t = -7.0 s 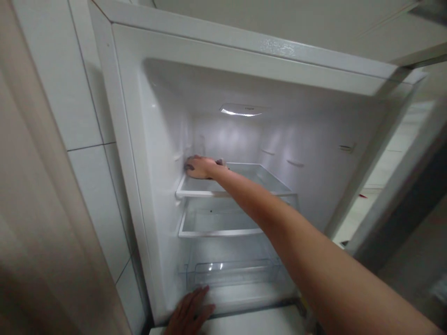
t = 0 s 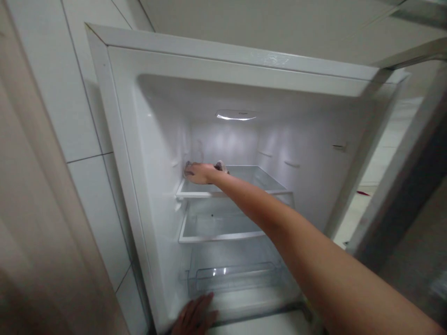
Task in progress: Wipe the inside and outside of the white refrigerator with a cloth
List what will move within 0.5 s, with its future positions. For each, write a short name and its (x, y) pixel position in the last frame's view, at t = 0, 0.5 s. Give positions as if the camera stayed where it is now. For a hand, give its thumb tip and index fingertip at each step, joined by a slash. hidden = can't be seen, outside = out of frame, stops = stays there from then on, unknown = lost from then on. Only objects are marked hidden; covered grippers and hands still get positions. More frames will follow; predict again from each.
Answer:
brown and cream patterned cloth: (208, 170) (248, 177)
left hand: (197, 319)/(215, 312) (194, 334)/(215, 313)
right hand: (185, 176)/(184, 176) (225, 177)/(226, 176)

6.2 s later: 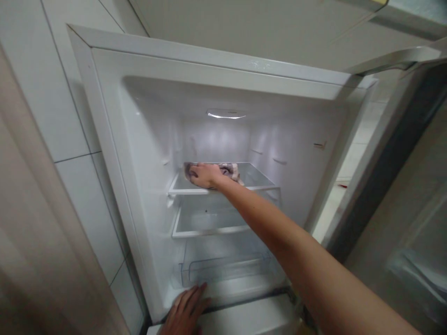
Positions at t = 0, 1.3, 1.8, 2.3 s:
brown and cream patterned cloth: hidden (220, 195) (212, 183) (202, 202)

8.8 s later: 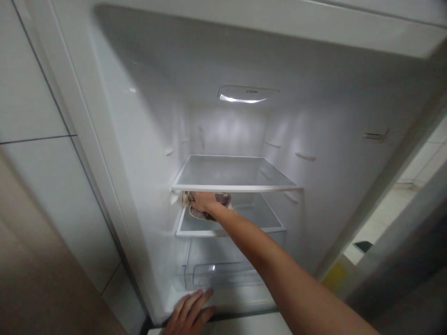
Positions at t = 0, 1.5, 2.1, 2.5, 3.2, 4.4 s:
brown and cream patterned cloth: (207, 205) (226, 185) (211, 182) (221, 208) outside outside
right hand: (191, 200)/(191, 194) (215, 182)/(213, 179) (203, 180)/(202, 170) unknown

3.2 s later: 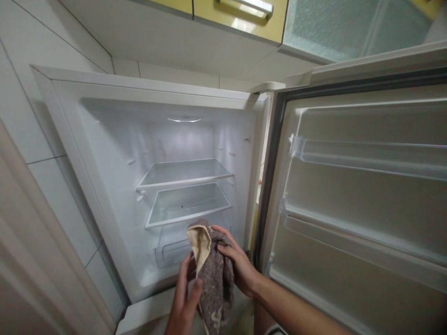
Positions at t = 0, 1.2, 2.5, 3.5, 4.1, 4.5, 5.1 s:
brown and cream patterned cloth: (212, 272) (216, 306) (194, 270) (199, 288) (177, 279) (172, 298) (181, 297)
left hand: (195, 273)/(194, 255) (202, 259)/(196, 241) (181, 237)/(174, 236) (178, 245)/(181, 241) (178, 236)/(174, 225) (171, 240)/(169, 230) (168, 260)/(164, 250)
right hand: (217, 252)/(211, 231) (220, 270)/(234, 255) (193, 217)/(195, 230) (199, 253)/(200, 229) (205, 246)/(212, 244) (202, 264)/(203, 265) (204, 245)/(205, 252)

